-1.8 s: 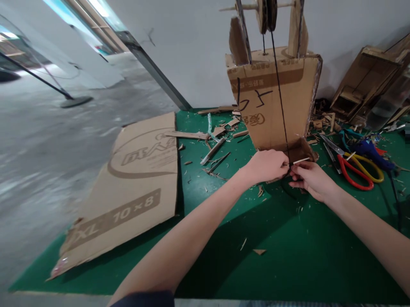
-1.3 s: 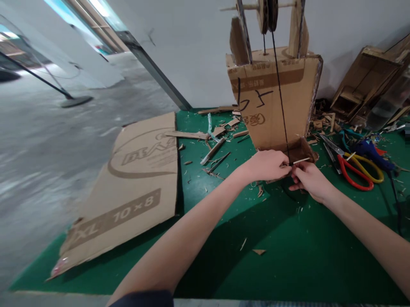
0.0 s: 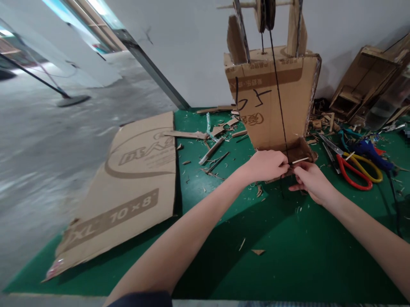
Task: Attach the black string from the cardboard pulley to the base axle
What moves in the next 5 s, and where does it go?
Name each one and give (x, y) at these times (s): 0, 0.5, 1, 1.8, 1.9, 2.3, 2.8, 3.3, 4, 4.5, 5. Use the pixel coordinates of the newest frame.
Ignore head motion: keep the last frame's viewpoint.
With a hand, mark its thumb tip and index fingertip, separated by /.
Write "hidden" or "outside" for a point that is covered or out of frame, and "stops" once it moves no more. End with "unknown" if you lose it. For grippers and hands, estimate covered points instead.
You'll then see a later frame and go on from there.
left hand: (287, 167)/(281, 176) (287, 167)/(281, 176) (286, 168)/(281, 178) (284, 168)/(281, 177) (284, 168)/(281, 177) (284, 169)/(281, 176) (288, 168)/(283, 177) (286, 167)/(284, 173) (289, 173)/(279, 173) (283, 167)/(279, 171) (284, 168)/(286, 167)
right hand: (290, 171)/(294, 172) (289, 169)/(293, 170) (288, 167)/(290, 168) (294, 166)/(297, 172) (296, 163)/(299, 171) (302, 170)/(308, 176) (308, 185)/(313, 190) (304, 197)/(303, 200) (296, 199)/(282, 192) (300, 192)/(294, 188) (295, 182)/(295, 183)

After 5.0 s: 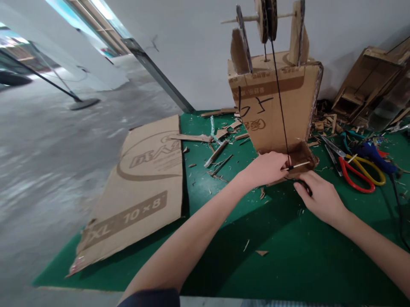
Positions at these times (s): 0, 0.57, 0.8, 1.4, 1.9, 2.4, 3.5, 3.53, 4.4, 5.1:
left hand: (287, 171)/(289, 170) (289, 172)/(289, 171) (286, 172)/(286, 174) (286, 171)/(284, 175) (292, 173)/(294, 167) (281, 164)/(286, 157) (291, 168)/(288, 172) (291, 168)/(288, 172) (288, 170)/(288, 171) (288, 170)/(282, 175)
right hand: (297, 185)/(297, 185) (290, 170)/(289, 174) (291, 172)/(290, 176) (292, 173)/(290, 176) (291, 172)/(290, 176) (292, 172)/(290, 176) (292, 174)/(289, 176) (292, 174)/(289, 176) (291, 172)/(289, 176) (289, 175)/(289, 177)

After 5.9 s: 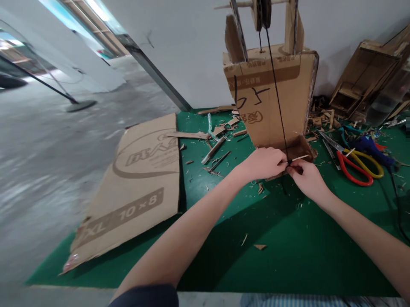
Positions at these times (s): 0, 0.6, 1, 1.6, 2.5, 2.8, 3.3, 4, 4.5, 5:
left hand: (284, 164)/(282, 170) (285, 165)/(282, 170) (284, 165)/(281, 170) (284, 165)/(281, 172) (283, 166)/(278, 172) (283, 166)/(278, 173) (283, 167)/(279, 171) (285, 166)/(289, 163) stops

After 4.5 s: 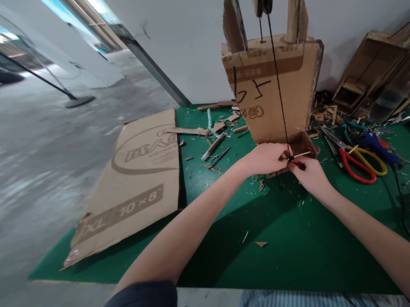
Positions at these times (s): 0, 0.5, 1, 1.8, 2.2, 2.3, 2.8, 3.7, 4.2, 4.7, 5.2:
left hand: (286, 163)/(291, 160) (290, 162)/(289, 161) (287, 161)/(290, 161) (287, 161)/(289, 162) (287, 161)/(289, 162) (288, 161)/(289, 162) (286, 161)/(289, 160) (285, 162)/(284, 164) (330, 186)/(335, 166) (280, 159)/(278, 160) (283, 161)/(284, 165)
right hand: (289, 165)/(287, 169) (291, 167)/(289, 169) (290, 164)/(286, 166) (294, 167)/(292, 169) (297, 165)/(295, 169) (301, 166)/(303, 173) (313, 156)/(309, 159) (327, 174)/(330, 179) (327, 145)/(314, 137) (295, 170)/(302, 171) (299, 166)/(301, 167)

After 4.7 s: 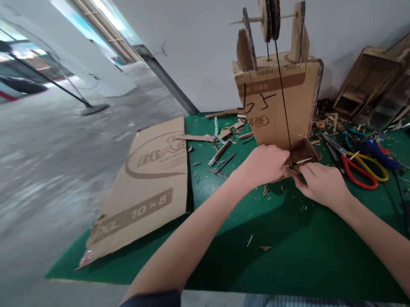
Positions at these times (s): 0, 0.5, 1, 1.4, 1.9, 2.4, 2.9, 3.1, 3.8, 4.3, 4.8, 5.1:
left hand: (283, 165)/(282, 166) (286, 166)/(287, 170) (290, 166)/(288, 170) (291, 167)/(290, 169) (292, 168)/(286, 169) (289, 166)/(288, 170) (287, 167)/(288, 166) (288, 167)/(291, 164) (289, 171)/(284, 173) (290, 170)/(284, 173) (289, 170)/(285, 171) (288, 167)/(288, 166)
right hand: (298, 175)/(304, 176) (302, 172)/(304, 173) (302, 184)/(304, 187) (301, 183)/(303, 186) (296, 182)/(302, 181) (296, 186)/(288, 177) (294, 186)/(287, 179) (294, 185)/(287, 179) (296, 170)/(296, 173) (293, 167)/(293, 174) stops

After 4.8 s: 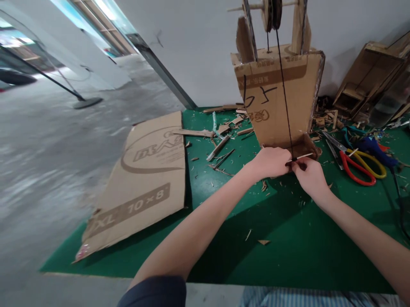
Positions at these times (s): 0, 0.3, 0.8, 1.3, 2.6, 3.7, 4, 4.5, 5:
left hand: (288, 166)/(283, 168) (286, 163)/(286, 162) (283, 161)/(286, 165) (302, 166)/(292, 174) (292, 161)/(292, 163) (293, 160)/(289, 168) (294, 161)/(289, 168) (290, 162)/(290, 165) (289, 163)/(288, 164)

